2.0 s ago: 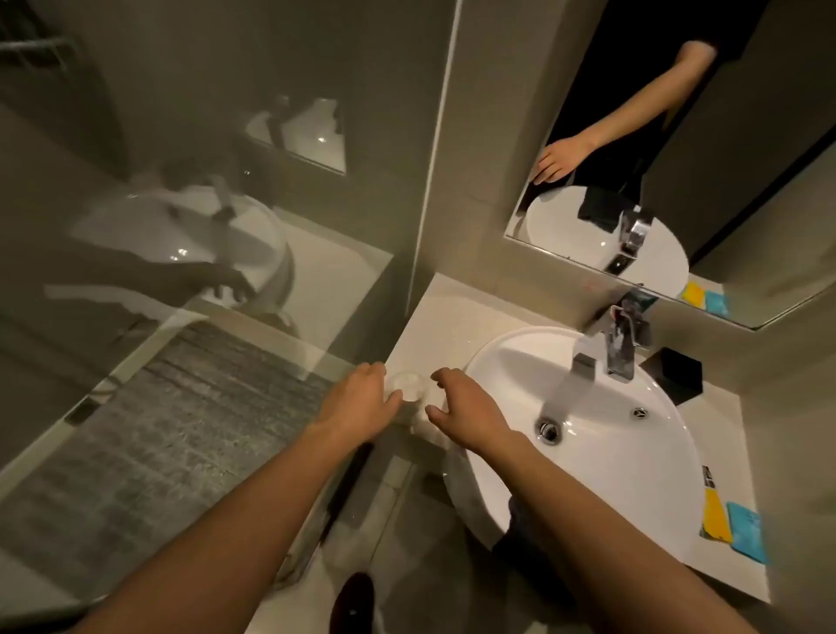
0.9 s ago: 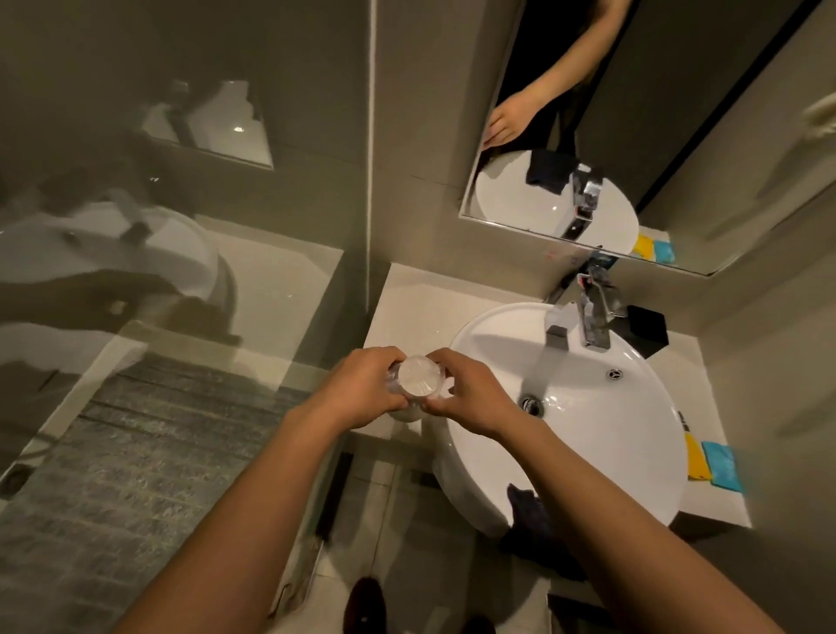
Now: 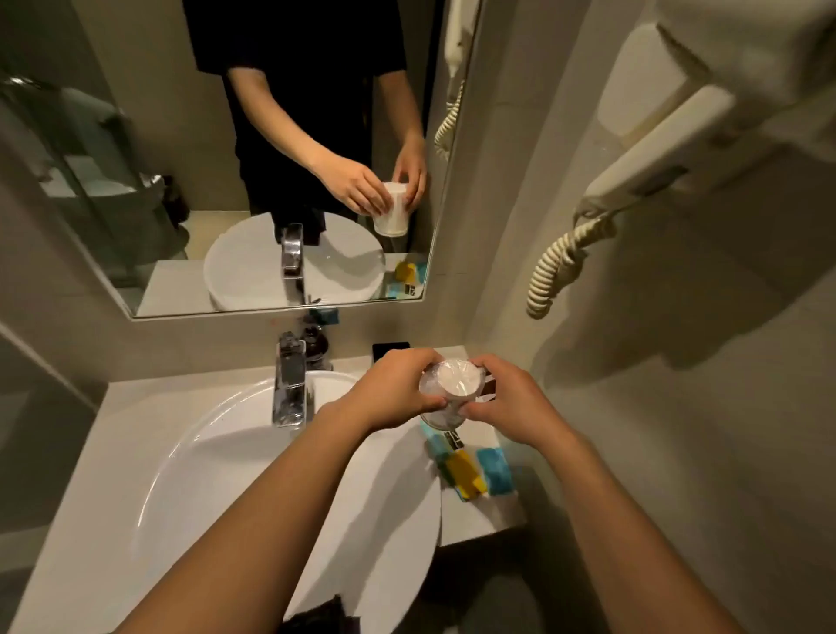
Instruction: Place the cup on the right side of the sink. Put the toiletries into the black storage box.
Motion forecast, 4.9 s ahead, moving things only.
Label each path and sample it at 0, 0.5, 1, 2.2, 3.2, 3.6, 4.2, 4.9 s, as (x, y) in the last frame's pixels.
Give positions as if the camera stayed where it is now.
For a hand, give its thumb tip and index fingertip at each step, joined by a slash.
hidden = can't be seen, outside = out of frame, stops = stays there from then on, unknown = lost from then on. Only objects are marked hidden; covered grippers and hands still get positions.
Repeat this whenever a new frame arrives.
plastic-wrapped white cup: (452, 391) (461, 328) (448, 337) (433, 335) stops
long turquoise toothbrush packet: (438, 452) (438, 452) (438, 452) (421, 421) (415, 302) (385, 334) stops
long white packet with black label: (455, 441) (455, 441) (455, 441) (455, 441) (455, 441) (455, 441) (455, 441) (453, 416)
left hand: (447, 404)/(444, 369) (453, 355)/(451, 335) (444, 358)/(442, 343) (367, 397)/(328, 379) stops
right hand: (459, 415)/(461, 374) (463, 360)/(468, 334) (457, 368)/(462, 344) (421, 433)/(430, 424) (417, 299)/(422, 308) (385, 330)/(388, 333) (434, 359)/(435, 360) (457, 407)/(463, 414)

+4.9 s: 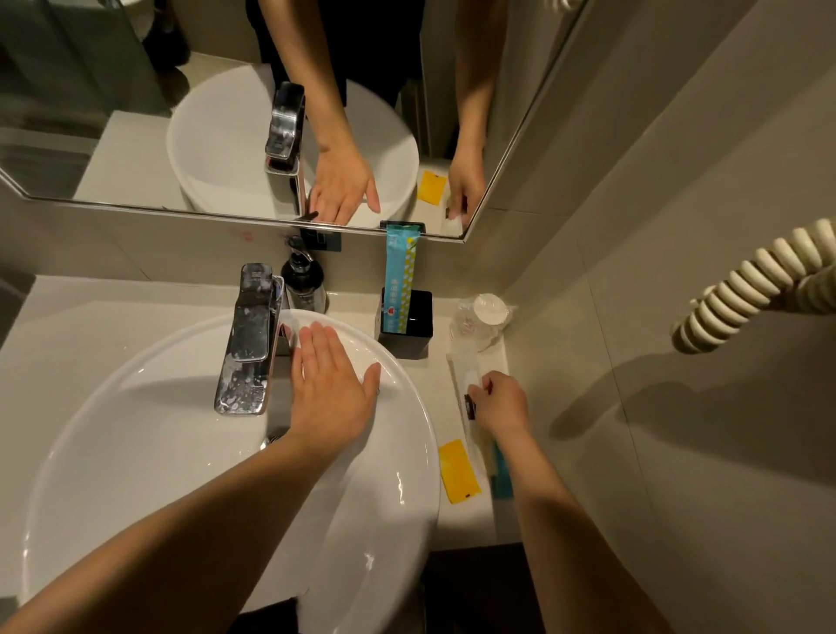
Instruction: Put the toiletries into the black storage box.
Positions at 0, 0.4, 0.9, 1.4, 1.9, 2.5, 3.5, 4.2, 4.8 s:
long white packet with black label: (470, 399) (468, 260) (426, 281) stops
small yellow sachet: (457, 471) (457, 471) (457, 471) (457, 471) (455, 470) (463, 415) (396, 325) stops
small blue sachet: (500, 476) (500, 476) (500, 476) (500, 476) (500, 476) (500, 476) hidden (501, 473) (477, 462)
right hand: (478, 387)/(485, 401) (484, 258)/(481, 267) (435, 282)/(437, 292) (439, 290)/(437, 285) (458, 439)/(470, 429) (487, 404)/(475, 407) (409, 316)/(409, 314) (501, 431)/(508, 423) (472, 456)/(489, 436)

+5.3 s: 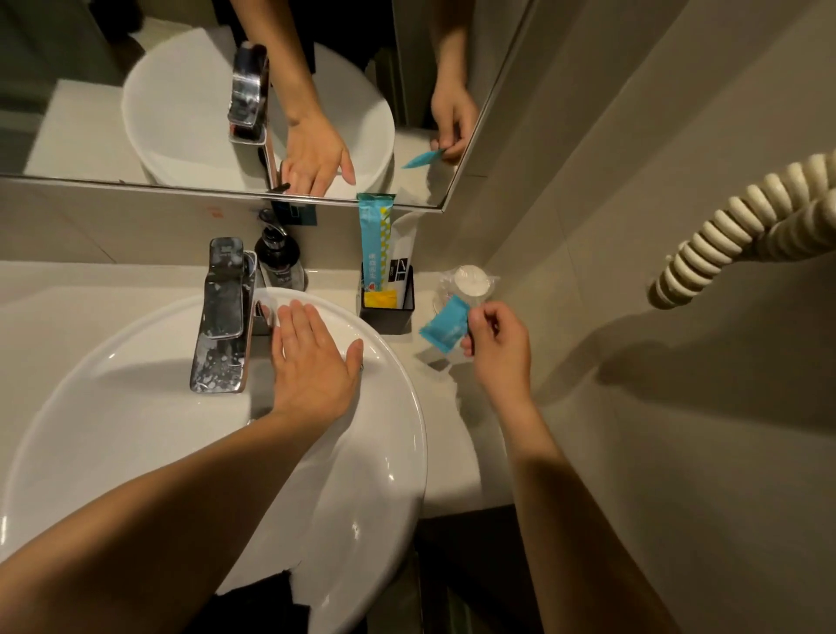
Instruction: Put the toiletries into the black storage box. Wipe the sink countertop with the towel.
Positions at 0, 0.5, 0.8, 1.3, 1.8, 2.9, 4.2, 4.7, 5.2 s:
small blue sachet: (445, 324) (387, 292) (385, 301) stops
dark towel: (261, 605) (261, 605) (261, 605) (261, 605) (261, 605) (161, 606) (42, 291) (52, 289) (37, 343)
left hand: (354, 339)/(302, 304) (353, 340)/(302, 306) (352, 340)/(302, 307) (355, 340)/(304, 306) (241, 504)/(232, 482) outside/(68, 620) (51, 358)/(53, 295) (62, 326)/(57, 312) (20, 378)/(30, 346)
right hand: (474, 316)/(470, 327) (402, 279)/(402, 289) (397, 293)/(398, 298) (409, 304)/(407, 304) (292, 524)/(303, 516) (140, 605)/(180, 576) (108, 355)/(131, 303) (116, 356)/(137, 305) (116, 357)/(140, 308)

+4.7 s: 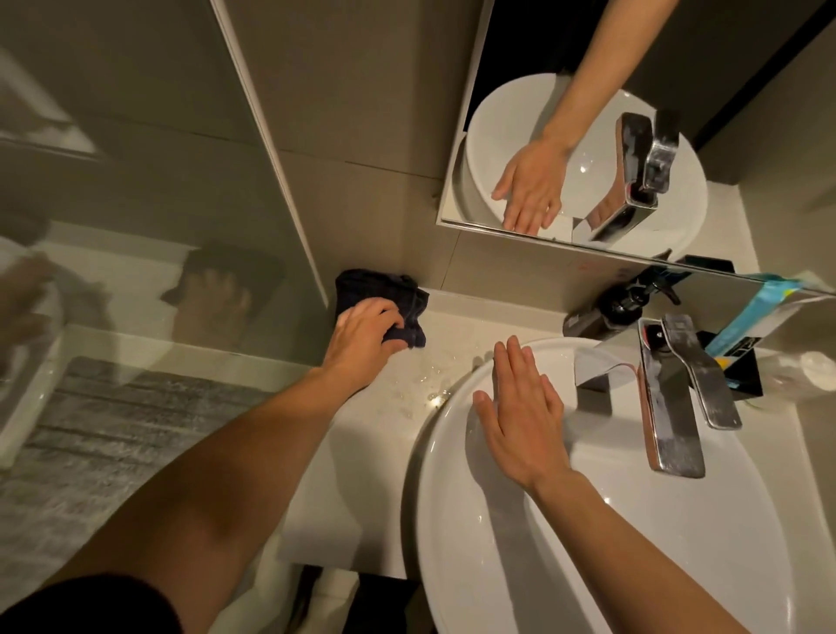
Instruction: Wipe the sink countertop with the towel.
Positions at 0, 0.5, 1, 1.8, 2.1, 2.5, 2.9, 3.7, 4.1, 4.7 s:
dark towel: (381, 303) (370, 347) (353, 427) (314, 575) (324, 417) (425, 299) (423, 320) (383, 420) (374, 516) (350, 404)
left hand: (404, 342)/(399, 328) (379, 384)/(380, 355) (359, 485)/(360, 451) (252, 562)/(287, 554) (299, 390)/(321, 394) (444, 321)/(443, 295) (433, 349)/(436, 327) (402, 472)/(398, 440) (391, 587)/(401, 569) (335, 394)/(359, 397)
right hand: (486, 390)/(503, 344) (487, 391)/(502, 347) (483, 391)/(502, 347) (484, 393)/(503, 348) (487, 391)/(504, 346) (488, 390)/(507, 344) (487, 390)/(505, 345) (486, 391)/(505, 347) (484, 391)/(504, 348) (484, 392)/(521, 349)

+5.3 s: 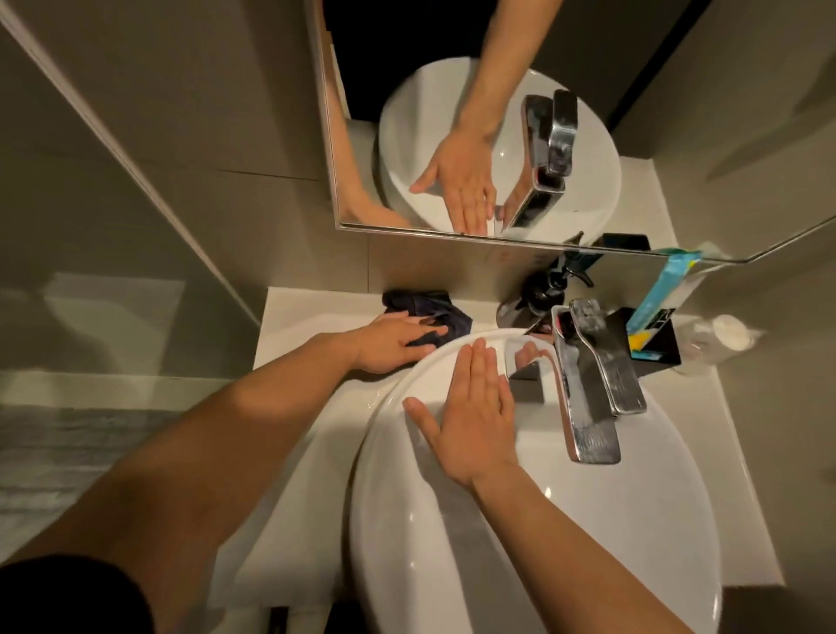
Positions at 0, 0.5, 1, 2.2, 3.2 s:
dark towel: (428, 316) (373, 359) (318, 459) outside outside
left hand: (435, 345)/(446, 327) (382, 393)/(395, 386) (337, 494)/(347, 470) outside outside
right hand: (414, 395)/(475, 344) (413, 397)/(472, 347) (399, 430)/(453, 380) outside outside

